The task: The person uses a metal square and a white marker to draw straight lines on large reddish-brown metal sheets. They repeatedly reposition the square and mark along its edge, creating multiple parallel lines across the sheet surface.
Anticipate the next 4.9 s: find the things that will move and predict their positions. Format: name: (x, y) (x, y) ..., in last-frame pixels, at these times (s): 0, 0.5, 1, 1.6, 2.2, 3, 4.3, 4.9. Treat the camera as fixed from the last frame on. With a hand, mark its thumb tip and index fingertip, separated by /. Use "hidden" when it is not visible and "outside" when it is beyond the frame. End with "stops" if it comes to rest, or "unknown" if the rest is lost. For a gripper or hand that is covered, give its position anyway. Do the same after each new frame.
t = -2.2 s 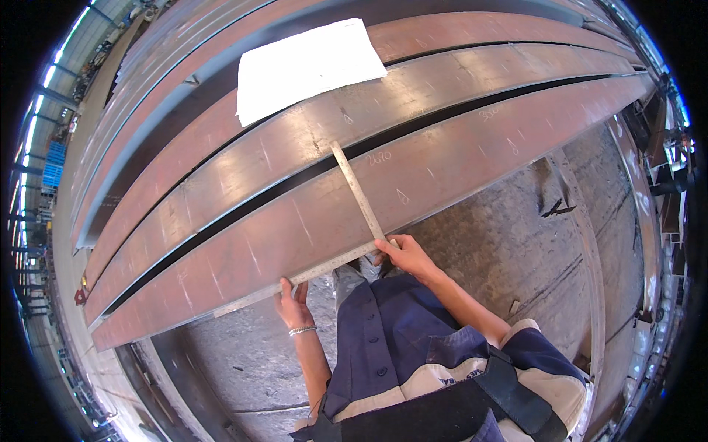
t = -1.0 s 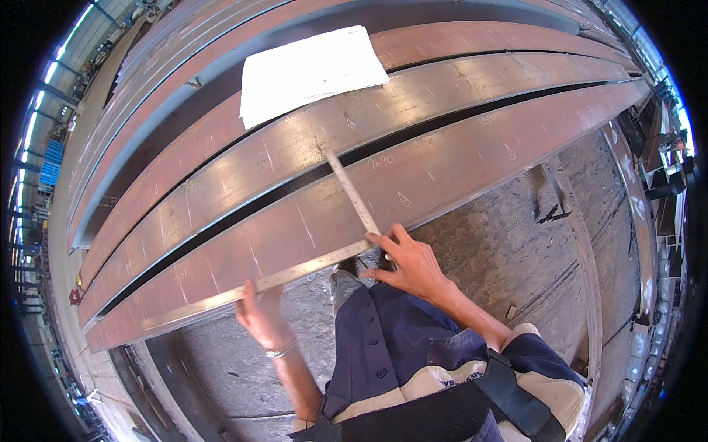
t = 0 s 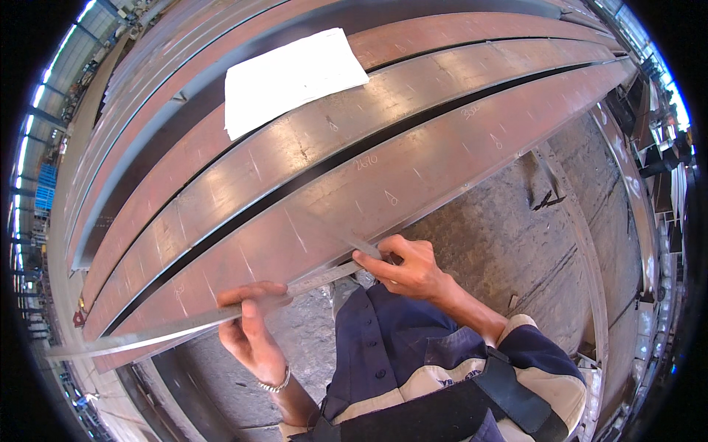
L-shaped metal square: (299, 287) (329, 273) (333, 270) (334, 269) (340, 266) stops
white chalk marker: (389, 259) (385, 258) (401, 226) (402, 218) (388, 205) (384, 207) (379, 200) (355, 188)
left hand: (248, 305)/(257, 284) (298, 290)/(295, 283) (300, 284)/(292, 279) (300, 282)/(292, 279) (305, 278)/(299, 275) (304, 278)/(300, 277) stops
right hand: (371, 267)/(357, 256) (373, 257)/(373, 248) (394, 226)/(397, 230) (407, 200)/(407, 212) (396, 211)/(399, 209) (391, 210)/(392, 207) (385, 204)/(381, 197) (363, 199)/(360, 185)

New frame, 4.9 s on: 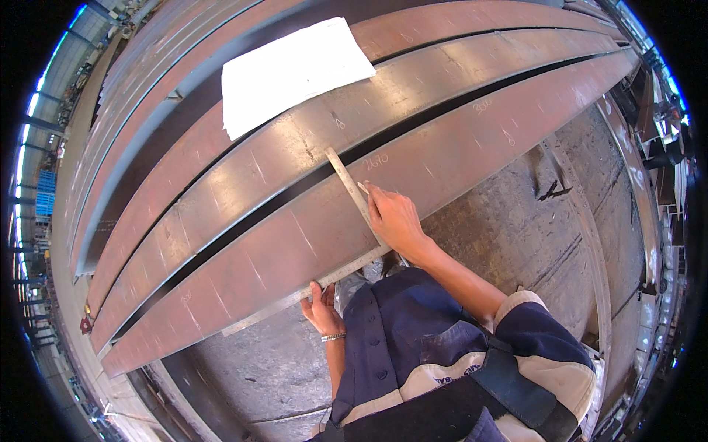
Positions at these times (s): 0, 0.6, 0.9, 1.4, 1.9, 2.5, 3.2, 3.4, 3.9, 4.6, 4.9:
L-shaped metal square: (350, 269) (348, 269) (348, 268) (368, 256) (371, 255) (370, 258) (371, 259) (372, 257) (370, 258) (371, 254) (353, 260)
white chalk marker: (364, 189) (378, 201) (385, 207) (436, 193) (436, 196) (435, 197) (418, 191) (398, 177) (414, 203) (435, 238) (457, 216)
left hand: (311, 281)/(310, 283) (312, 282)/(311, 282) (312, 282)/(309, 280) (332, 272)/(328, 270) (335, 272)/(331, 269) (332, 273)/(330, 272) (332, 274)/(330, 273) (333, 273)/(331, 271) (336, 272)/(332, 271) (335, 270)/(333, 270) (310, 281)/(309, 278)
right hand: (373, 201)/(369, 186) (377, 220)/(381, 218) (390, 214)/(391, 211) (443, 196)/(435, 191) (444, 197)/(436, 194) (442, 198)/(433, 194) (425, 196)/(423, 188) (406, 187)/(405, 176) (379, 169)/(376, 155) (444, 240)/(443, 238) (465, 217)/(461, 209)

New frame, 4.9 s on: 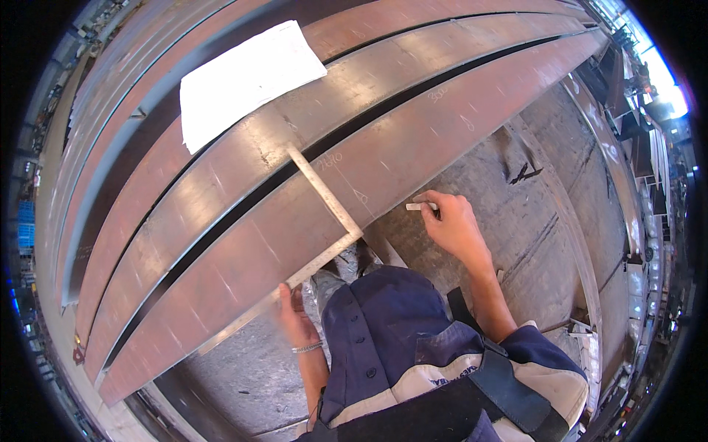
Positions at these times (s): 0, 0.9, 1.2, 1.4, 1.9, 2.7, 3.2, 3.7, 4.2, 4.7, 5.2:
L-shaped metal square: (320, 261) (258, 223) (259, 225) (259, 222) (258, 242) (239, 273) (242, 285) (262, 300) (265, 297) (249, 229) (241, 210)
white chalk marker: (418, 207) (331, 186) (309, 173) (303, 170) (303, 126) (251, 137) (225, 145) (200, 210) (230, 206) (269, 201) (316, 197)
stack of white papers: (248, 83) (248, 83) (248, 83) (248, 83) (248, 83) (248, 77) (143, 169) (145, 270) (150, 282) stops
left hand: (279, 286)/(279, 284) (229, 238)/(225, 240) (230, 237)/(224, 241) (229, 233)/(222, 238) (223, 253)/(219, 258) (209, 292)/(211, 298) (209, 307)/(212, 311) (232, 321)/(229, 322) (231, 318)/(229, 317) (213, 256)/(205, 256) (215, 223)/(208, 221)
right hand: (426, 207)/(421, 199) (340, 184)/(337, 181) (315, 171)/(316, 169) (307, 168)/(311, 167) (281, 98)/(293, 105) (305, 68)/(323, 59) (194, 133)/(196, 138) (171, 224)/(176, 221) (178, 239)/(188, 224) (259, 127)/(280, 124) (279, 167)/(281, 176)

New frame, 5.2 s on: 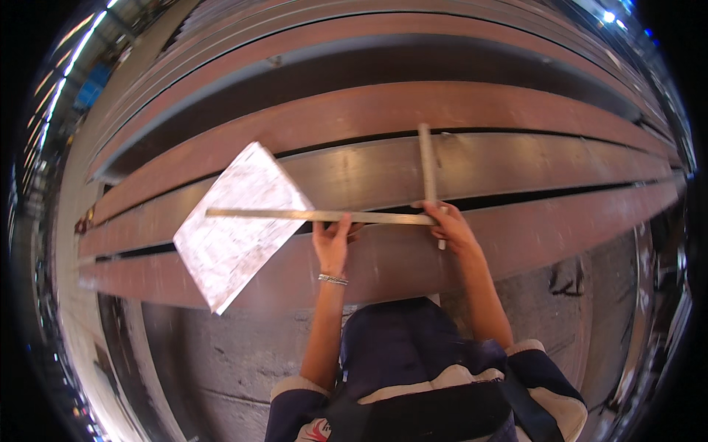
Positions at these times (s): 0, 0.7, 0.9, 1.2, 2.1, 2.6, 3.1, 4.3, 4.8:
L-shaped metal square: (374, 218) (400, 214) (425, 215) (438, 230) (400, 221) (388, 220) (380, 215) stops
white chalk marker: (441, 242) (474, 245) (489, 243) (501, 248) (448, 232) (444, 203) stops
stack of white papers: (241, 225) (234, 226) (230, 225) (204, 223) stops
left hand: (346, 215)/(333, 207) (281, 234)/(274, 205) (265, 236)/(264, 206) (221, 229)/(220, 207) (323, 232)/(324, 237) (328, 225)/(329, 230) (314, 219)/(308, 226) (313, 223)/(276, 236) (313, 218)/(278, 233)
right hand: (426, 202)/(420, 209) (480, 203)/(466, 208) (495, 204)/(483, 210) (500, 211)/(490, 217) (429, 205)/(424, 215) (424, 207)/(436, 204) (421, 210)/(433, 205) stops

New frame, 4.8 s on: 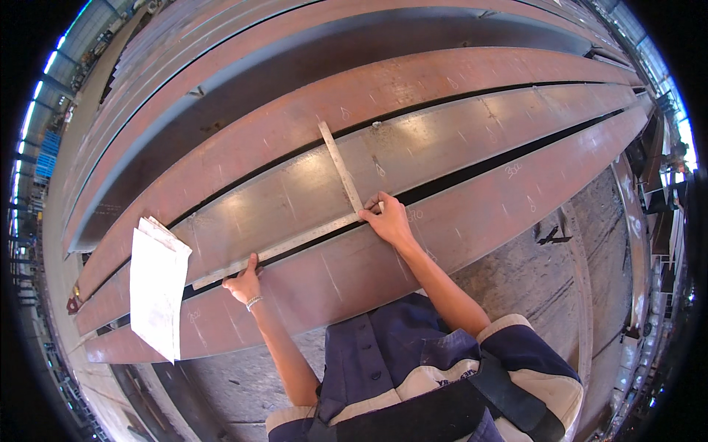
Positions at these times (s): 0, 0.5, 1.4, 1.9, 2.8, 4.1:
white chalk marker: (381, 206) (384, 206) (389, 204) (387, 191) (348, 159) (373, 204)
right hand: (362, 212)/(370, 210) (365, 211)/(372, 209) (374, 204)/(381, 206) (385, 161)/(394, 158) (353, 162)/(357, 163) (362, 208)/(377, 212)

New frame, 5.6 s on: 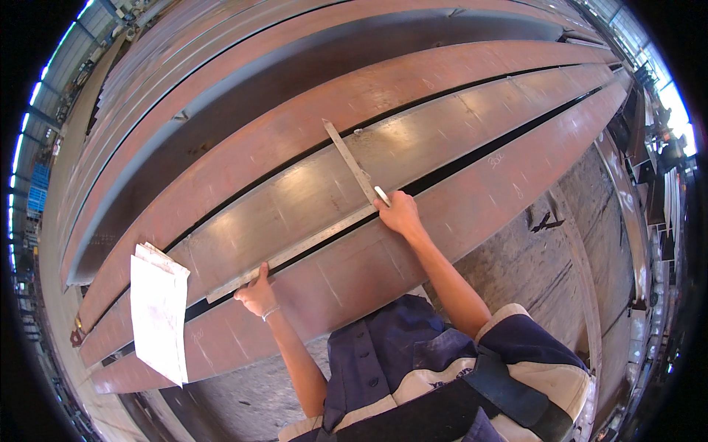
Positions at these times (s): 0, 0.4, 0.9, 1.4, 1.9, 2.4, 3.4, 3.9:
L-shaped metal square: (336, 228) (337, 228) (335, 228) (338, 228) (330, 232) (332, 229) (320, 223) (320, 244)
white chalk marker: (383, 196) (382, 196) (380, 198) (380, 198) (369, 161) (377, 170) (396, 191) (446, 249)
left hand: (264, 262)/(244, 286) (263, 261)/(246, 285) (260, 263)/(243, 285) (260, 265)/(252, 275) (262, 263)/(248, 279) (266, 260)/(244, 281) (250, 261)/(255, 267) (229, 316)/(238, 304)
right hand: (375, 202)/(387, 206) (374, 201)/(387, 207) (374, 202)/(385, 207) (375, 202)/(384, 207) (373, 174)/(378, 169) (351, 151)/(351, 150) (402, 203)/(404, 199) (451, 257)/(451, 256)

